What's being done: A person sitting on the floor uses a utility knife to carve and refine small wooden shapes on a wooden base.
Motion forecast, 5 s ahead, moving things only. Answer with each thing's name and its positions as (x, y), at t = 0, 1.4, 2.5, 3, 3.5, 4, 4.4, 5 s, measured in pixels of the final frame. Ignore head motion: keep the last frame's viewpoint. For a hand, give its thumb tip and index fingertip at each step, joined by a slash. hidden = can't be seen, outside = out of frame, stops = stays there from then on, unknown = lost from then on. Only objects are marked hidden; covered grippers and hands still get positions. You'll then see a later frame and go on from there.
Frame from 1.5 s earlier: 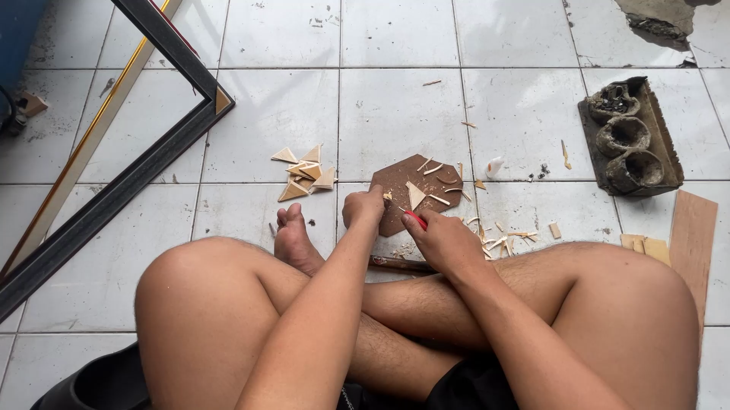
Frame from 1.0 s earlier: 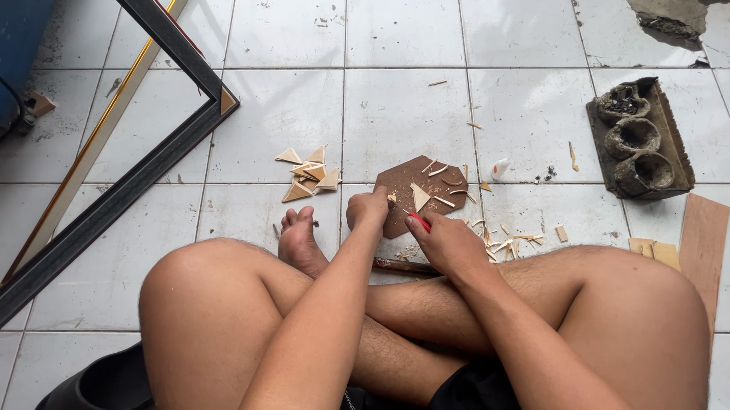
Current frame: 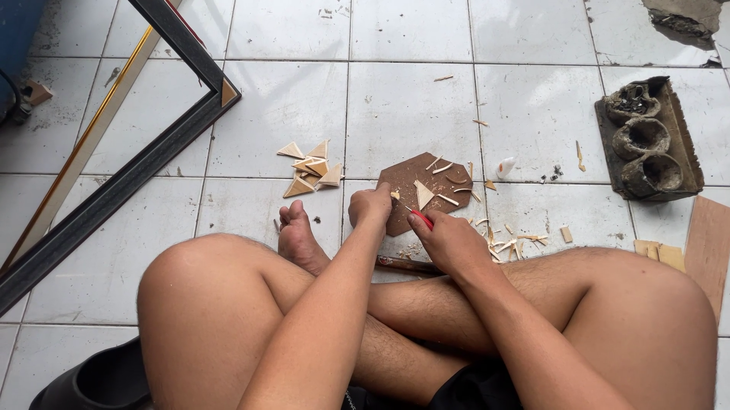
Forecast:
red utility knife: (422, 216) (420, 217) (425, 195) (425, 217) (421, 216) (416, 212) (430, 200) (440, 203)
small wooden triangle: (395, 195) (395, 196) (394, 197) (394, 197) (395, 198) (396, 199) (395, 196) (411, 204)
left hand: (386, 193)/(389, 200) (387, 195)/(390, 202) (385, 196)/(391, 206) (385, 197)/(392, 205) (385, 196)/(393, 205) (387, 197)/(390, 202) (385, 196)/(395, 204) (409, 208)/(410, 215)
right hand: (412, 217)/(423, 233) (411, 218)/(419, 234) (422, 200)/(423, 227) (413, 215)/(422, 235) (413, 213)/(422, 234) (410, 210)/(421, 232) (412, 204)/(429, 234) (413, 217)/(427, 225)

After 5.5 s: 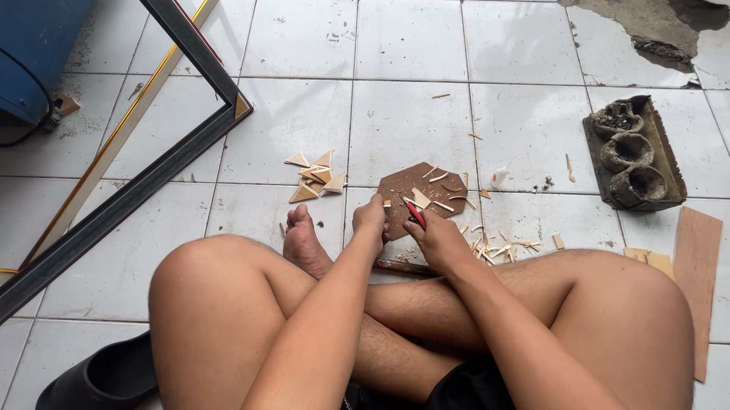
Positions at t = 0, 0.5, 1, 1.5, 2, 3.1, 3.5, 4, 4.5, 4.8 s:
red utility knife: (416, 215) (404, 220) (404, 219) (407, 219) (407, 222) (402, 215) (406, 222) (437, 189) (454, 196) (449, 195)
small wooden triangle: (387, 204) (386, 203) (387, 204) (389, 208) (387, 206) (389, 206) (390, 208) (412, 208) (411, 206) (331, 186)
left hand: (378, 204)/(384, 211) (379, 202)/(386, 212) (379, 204)/(386, 212) (378, 207)/(386, 215) (383, 205)/(386, 215) (383, 206)/(385, 216) (381, 207)/(386, 216) (407, 205)/(407, 214) (407, 198)/(406, 200) (335, 187)/(309, 193)
right hand: (407, 226)/(416, 228) (400, 222)/(415, 237) (397, 222)/(414, 239) (404, 221)/(415, 238) (401, 222)/(414, 242) (390, 217)/(403, 236) (401, 221)/(413, 243) (418, 199)/(429, 208) (439, 191)/(442, 210) (427, 208)/(441, 200)

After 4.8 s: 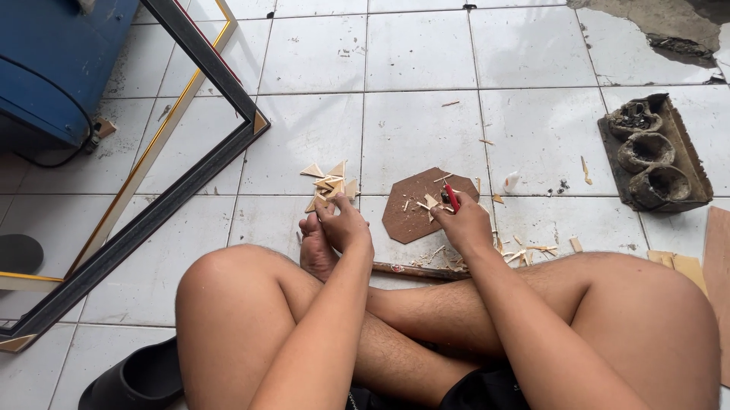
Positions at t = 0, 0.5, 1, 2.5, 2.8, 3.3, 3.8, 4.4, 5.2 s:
red utility knife: (452, 198) (442, 198) (448, 199) (443, 190) (441, 191) (435, 196) (410, 211) (406, 219) (412, 222)
small wooden triangle: (431, 203) (431, 203) (431, 203) (433, 201) (431, 199) (410, 200) (388, 205) stops
left hand: (339, 194)/(316, 201) (408, 228)/(403, 209) (443, 251)/(420, 211) (417, 227)/(409, 218) (416, 227)/(409, 218) (416, 210)/(409, 207) (383, 215)/(387, 211) (377, 216)/(387, 212) (385, 215)/(387, 212)
right hand: (430, 211)/(445, 203) (426, 221)/(444, 204) (426, 222)/(443, 214) (424, 211)/(443, 203) (422, 208)/(446, 198) (420, 198)/(423, 210) (406, 215)/(415, 229) (406, 226)/(420, 240) (413, 230)/(426, 244)

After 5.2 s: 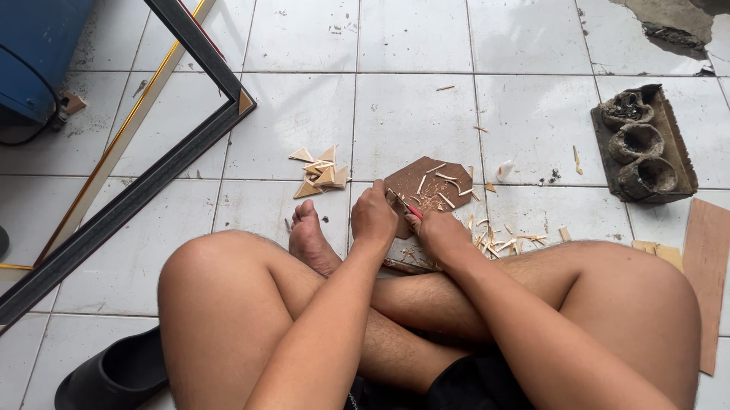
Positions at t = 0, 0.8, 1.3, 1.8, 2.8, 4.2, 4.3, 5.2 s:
red utility knife: (411, 210) (416, 204) (437, 185) (431, 183) (424, 198) (423, 217) stops
small wooden triangle: (389, 194) (381, 192) (410, 197) (411, 201) (396, 197) stops
left hand: (383, 202)/(385, 198) (385, 201)/(383, 200) (417, 212)/(412, 209) (411, 201)/(413, 213) (386, 191)/(395, 204) (386, 194)/(384, 200) stops
right hand: (411, 218)/(424, 232) (417, 211)/(422, 236) (424, 194)/(427, 206) (419, 193)/(420, 201) (415, 196)/(420, 209) (413, 216)/(426, 236) stops

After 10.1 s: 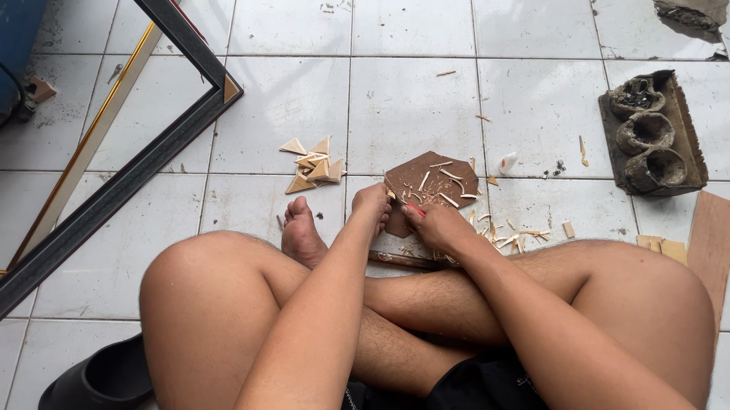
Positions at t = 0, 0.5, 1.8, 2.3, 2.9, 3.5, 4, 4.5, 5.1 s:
red utility knife: (413, 210) (418, 211) (441, 177) (425, 214) (419, 215) (415, 210) (419, 213) (412, 205) (415, 212)
small wooden triangle: (391, 195) (391, 192) (418, 189) (390, 192) (390, 192) (392, 196) (390, 192) (390, 195) (389, 199)
left hand: (385, 190)/(384, 198) (385, 188)/(385, 196) (428, 201)/(425, 215) (385, 191)/(390, 202) (381, 192)/(384, 200) stops
right hand: (404, 210)/(416, 231) (408, 210)/(419, 237) (429, 185)/(435, 204) (419, 210)/(429, 224) (409, 216)/(422, 231) (410, 210)/(422, 227) (408, 211)/(426, 237) (406, 208)/(419, 231) (405, 211)/(420, 241)

